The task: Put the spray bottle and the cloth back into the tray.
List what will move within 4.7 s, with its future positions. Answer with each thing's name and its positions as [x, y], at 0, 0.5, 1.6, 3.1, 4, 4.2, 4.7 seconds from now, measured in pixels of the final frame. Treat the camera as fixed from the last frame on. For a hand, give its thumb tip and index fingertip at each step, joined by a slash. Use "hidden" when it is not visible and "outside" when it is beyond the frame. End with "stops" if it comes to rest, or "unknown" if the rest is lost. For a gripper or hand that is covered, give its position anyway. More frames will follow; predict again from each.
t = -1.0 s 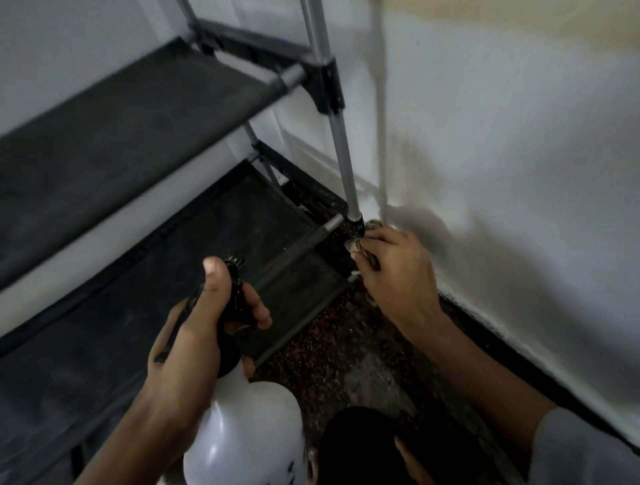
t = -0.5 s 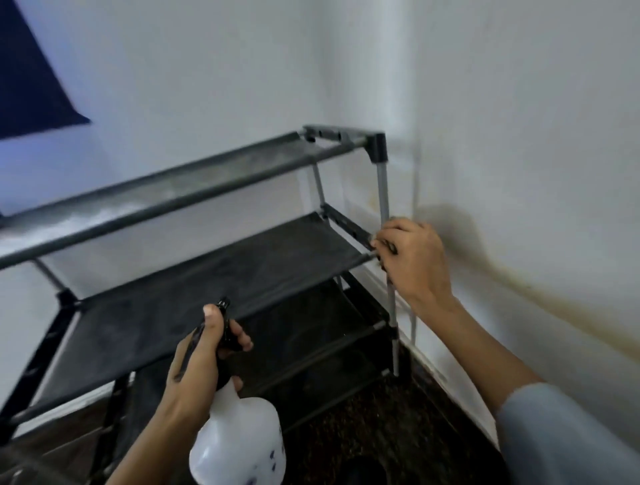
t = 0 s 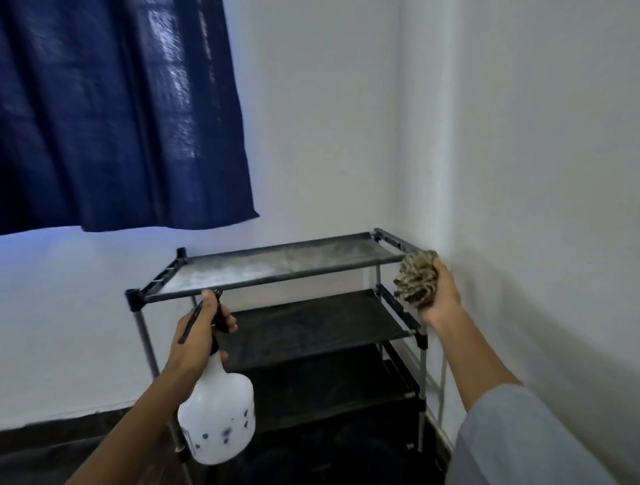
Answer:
white spray bottle with black trigger: [215, 390] [176, 415] [129, 353] outside outside outside outside
beige and brown checked cloth: [416, 279] [392, 311] [244, 304] outside outside outside outside
left hand: [210, 291]/[232, 317] [156, 300]/[187, 326] [82, 261]/[129, 279] outside outside outside outside
right hand: [425, 254]/[411, 262] [396, 296]/[379, 295] [244, 282]/[226, 291] outside outside outside outside

